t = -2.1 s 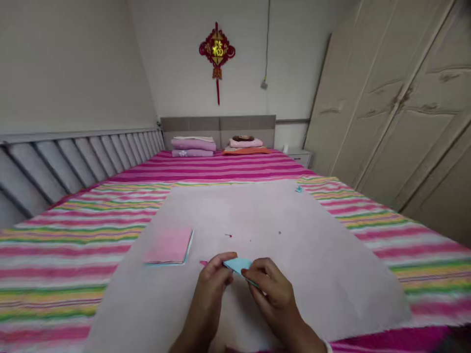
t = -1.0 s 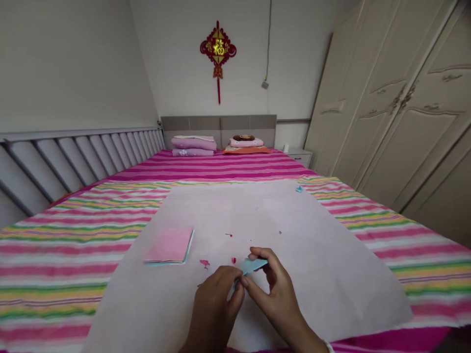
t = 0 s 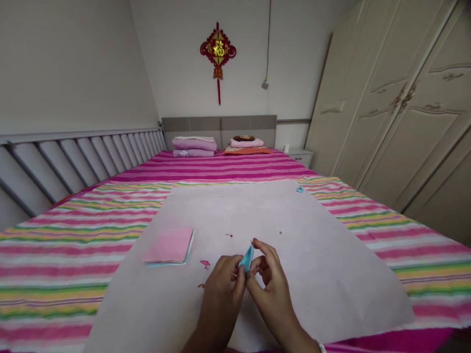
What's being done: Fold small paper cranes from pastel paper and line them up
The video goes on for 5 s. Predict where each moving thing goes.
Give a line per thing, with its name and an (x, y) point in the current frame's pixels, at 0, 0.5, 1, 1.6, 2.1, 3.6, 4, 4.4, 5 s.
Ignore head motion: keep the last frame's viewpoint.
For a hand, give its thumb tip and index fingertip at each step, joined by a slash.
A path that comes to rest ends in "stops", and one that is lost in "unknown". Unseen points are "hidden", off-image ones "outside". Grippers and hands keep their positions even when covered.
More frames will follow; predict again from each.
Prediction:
light blue folded origami paper: (247, 260) (247, 262) (244, 260) (249, 268) (247, 277) (251, 264) (247, 256) (247, 258) (248, 261)
left hand: (241, 268)/(247, 260) (243, 266)/(247, 256) (241, 262)/(244, 264) (242, 287)/(244, 248) (237, 284)/(250, 257) (247, 279)/(257, 276) (250, 271)/(251, 272) (251, 269)/(246, 241) (251, 257)/(245, 267)
right hand: (249, 268)/(253, 243) (251, 265)/(242, 249) (247, 260)/(240, 253) (251, 260)/(249, 259) (249, 271)/(249, 267) (251, 261)/(246, 250) (247, 266)/(242, 256) (247, 280)/(245, 262) (244, 269)/(249, 275)

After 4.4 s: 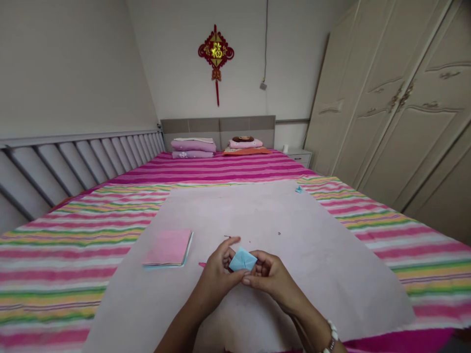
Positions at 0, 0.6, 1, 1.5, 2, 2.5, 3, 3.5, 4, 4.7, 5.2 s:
light blue folded origami paper: (243, 260) (244, 264) (239, 273) (243, 265) stops
left hand: (248, 271)/(242, 243) (247, 259)/(241, 269) (242, 252)/(233, 272) (242, 260)/(236, 269) (239, 263)/(233, 258) (241, 259)/(236, 253) (243, 255)/(233, 257) (244, 258)/(241, 261) (241, 259)/(245, 256) (244, 260)/(243, 260) (235, 260)/(243, 250)
right hand: (243, 283)/(242, 264) (240, 272)/(245, 278) (243, 267)/(245, 277) (246, 264)/(248, 265) (249, 262)/(252, 254) (249, 259)/(252, 253) (249, 257)/(250, 252) (248, 258)/(251, 259) (247, 260)/(245, 256) (249, 263)/(246, 264) (252, 257)/(249, 254)

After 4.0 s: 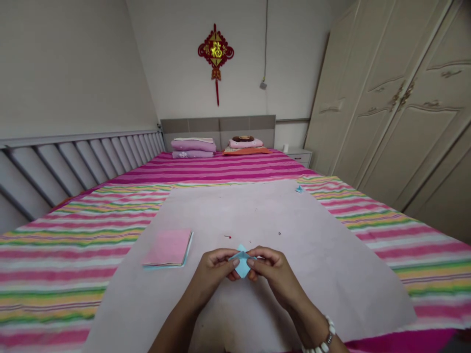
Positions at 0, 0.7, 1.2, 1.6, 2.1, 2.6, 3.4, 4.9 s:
left hand: (241, 259)/(245, 256) (244, 260)/(243, 260) (235, 260)/(243, 250) (241, 256)/(245, 254) (246, 264)/(250, 258) (240, 262)/(242, 262) (246, 260)/(239, 247) (241, 260)/(240, 246)
right hand: (247, 260)/(245, 256) (249, 263)/(246, 264) (252, 257)/(249, 255) (248, 259)/(245, 257) (245, 260)/(250, 261) (249, 265)/(246, 261) (246, 261)/(247, 240) (251, 256)/(252, 241)

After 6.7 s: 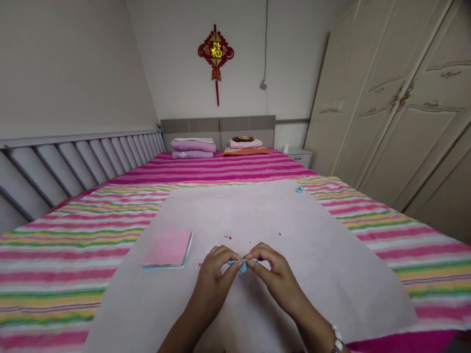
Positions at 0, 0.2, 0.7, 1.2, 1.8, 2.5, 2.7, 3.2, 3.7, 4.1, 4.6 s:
light blue folded origami paper: (242, 265) (243, 267) (242, 265) (245, 261) (238, 253) (238, 256) (240, 257) (247, 267) (251, 262) stops
left hand: (242, 261)/(245, 268) (241, 262)/(231, 269) (236, 252)/(236, 262) (240, 261)/(241, 248) (239, 251)/(240, 245) (241, 258)/(239, 247) (239, 260)/(236, 248) (243, 264)/(252, 257) (245, 272)/(255, 258) (242, 260)/(238, 245) (246, 252)/(246, 262)
right hand: (248, 260)/(244, 264) (248, 261)/(250, 266) (251, 254)/(253, 262) (252, 254)/(252, 253) (254, 262)/(246, 264) (248, 265)/(243, 263) (248, 266)/(243, 257) (251, 262)/(247, 257) (251, 256)/(247, 256) (247, 262)/(245, 263) (240, 268)/(242, 267)

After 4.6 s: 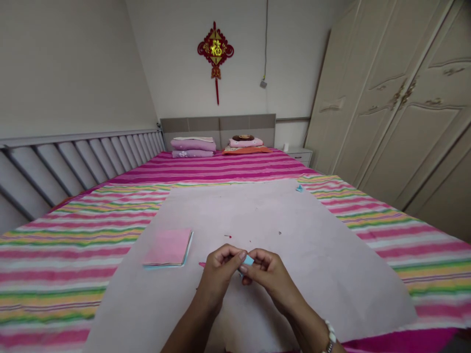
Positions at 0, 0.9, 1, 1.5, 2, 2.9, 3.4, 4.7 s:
light blue folded origami paper: (247, 262) (244, 260) (243, 260) (241, 266) (239, 268) stops
left hand: (246, 251)/(245, 261) (244, 258)/(244, 253) (242, 259)/(239, 251) (242, 268)/(234, 264) (242, 270)/(244, 267) (244, 272)/(245, 267) (243, 273)/(238, 274) (242, 270)/(244, 269)

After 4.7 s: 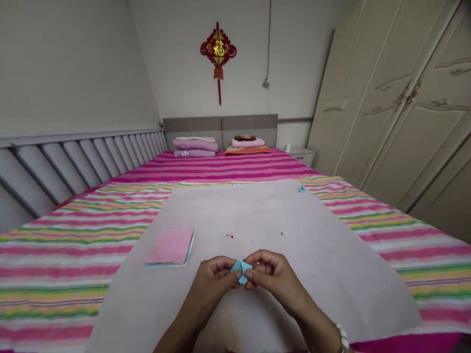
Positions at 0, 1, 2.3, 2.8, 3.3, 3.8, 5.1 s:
left hand: (246, 269)/(247, 268) (249, 269)/(249, 268) (249, 275)/(245, 267) (250, 271)/(241, 249) (248, 265)/(248, 275) (246, 266)/(236, 262) (246, 266)/(251, 263)
right hand: (244, 272)/(245, 267) (245, 271)/(248, 267) (252, 272)/(250, 270) (247, 268)/(251, 265) (247, 265)/(250, 268) (251, 262)/(252, 269) (250, 267)/(250, 254)

